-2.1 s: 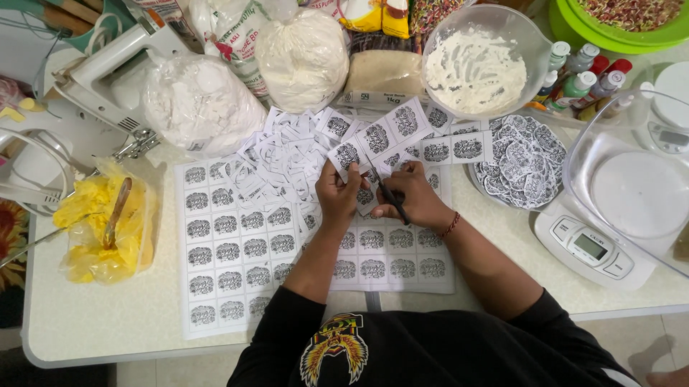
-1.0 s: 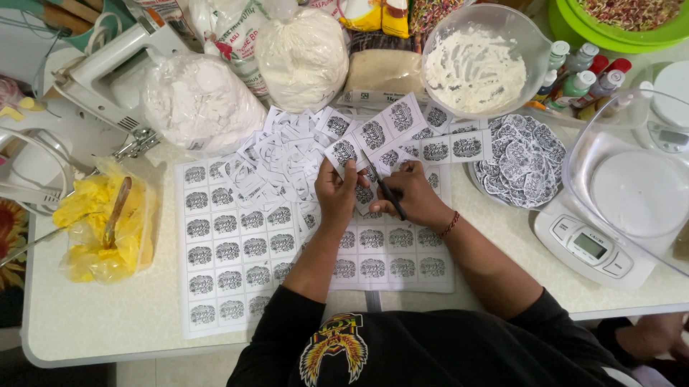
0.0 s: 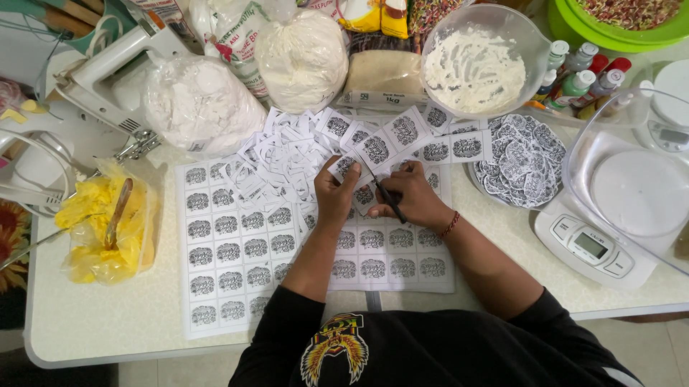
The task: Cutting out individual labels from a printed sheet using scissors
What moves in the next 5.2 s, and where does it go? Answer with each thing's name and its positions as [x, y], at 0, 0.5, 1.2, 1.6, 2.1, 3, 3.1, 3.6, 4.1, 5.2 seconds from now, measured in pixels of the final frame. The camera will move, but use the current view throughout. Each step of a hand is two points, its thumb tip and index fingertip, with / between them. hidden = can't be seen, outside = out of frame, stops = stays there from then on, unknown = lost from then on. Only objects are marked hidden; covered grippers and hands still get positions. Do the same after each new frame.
black-handled scissors: [384, 192] [383, 192] [385, 194] [385, 195] [380, 195] [447, 161] [432, 164] [386, 191] stops
printed label strip: [377, 148] [366, 148] [383, 157] [388, 162] [350, 133] [400, 154] [390, 159] [348, 142] [360, 147] [359, 145]
left hand: [357, 168]/[359, 172] [351, 157]/[355, 159] [361, 166]/[362, 172] [364, 167]/[348, 162] [338, 154]/[319, 142] [391, 178]/[375, 170] [380, 172]/[369, 172] [348, 165]/[344, 164] [361, 164]/[357, 161] [360, 162]/[356, 160]
right hand: [366, 216]/[384, 204] [365, 216]/[384, 203] [364, 213]/[383, 202] [366, 209]/[383, 202] [366, 217]/[383, 205] [417, 158]/[425, 157] [407, 171]/[409, 161] [370, 215]/[378, 203] [371, 215]/[383, 204] [368, 210]/[387, 202]

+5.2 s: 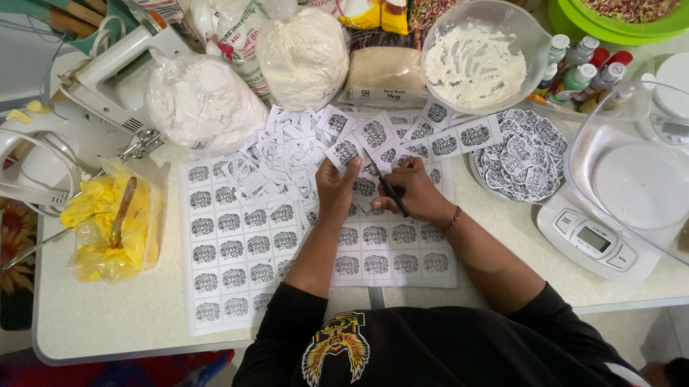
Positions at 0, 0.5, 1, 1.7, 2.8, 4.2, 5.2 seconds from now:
black-handled scissors: [385, 185] [386, 187] [386, 185] [387, 186] [388, 182] [447, 149] [458, 155]
printed label strip: [361, 142] [364, 148] [365, 148] [370, 153] [373, 153] hidden hidden
left hand: [362, 159]/[357, 158] [358, 164]/[359, 163] [361, 164]/[362, 165] [364, 170]/[365, 172] [367, 168]/[366, 175] [386, 161]/[387, 136] [389, 160]/[394, 130]
right hand: [370, 207]/[389, 199] [368, 209]/[386, 199] [369, 205]/[387, 199] [369, 204]/[387, 198] [371, 199]/[388, 194] [432, 148]/[423, 154] [439, 149]/[431, 153]

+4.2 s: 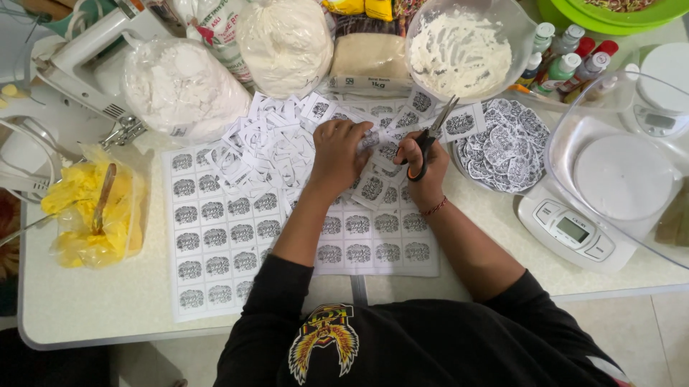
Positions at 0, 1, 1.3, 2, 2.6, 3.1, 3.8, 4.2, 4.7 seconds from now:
black-handled scissors: [427, 138] [437, 144] [444, 147] [437, 143] [442, 142] [437, 154] [425, 153] [406, 151] [403, 145]
second printed label strip: [390, 147] [390, 146] [383, 138] [376, 138] [385, 121] stops
single printed label: [371, 188] [371, 188] [371, 188] [371, 188] [371, 188] [356, 178] [358, 174] [365, 141] [355, 127]
left hand: [368, 150]/[369, 125] [372, 149]/[377, 119] [362, 111]/[364, 112] [333, 149]/[334, 139] [335, 140]/[318, 127] [349, 178]/[344, 171] [350, 182]/[347, 162] [378, 147]/[367, 144] [367, 147]/[362, 130]
right hand: [412, 137]/[404, 143] [418, 138]/[411, 142] [418, 138]/[425, 134] [410, 141]/[426, 133] [415, 137]/[434, 130] [405, 138]/[437, 130] [395, 140]/[412, 135] [377, 155]/[391, 139] [374, 153]/[379, 144]

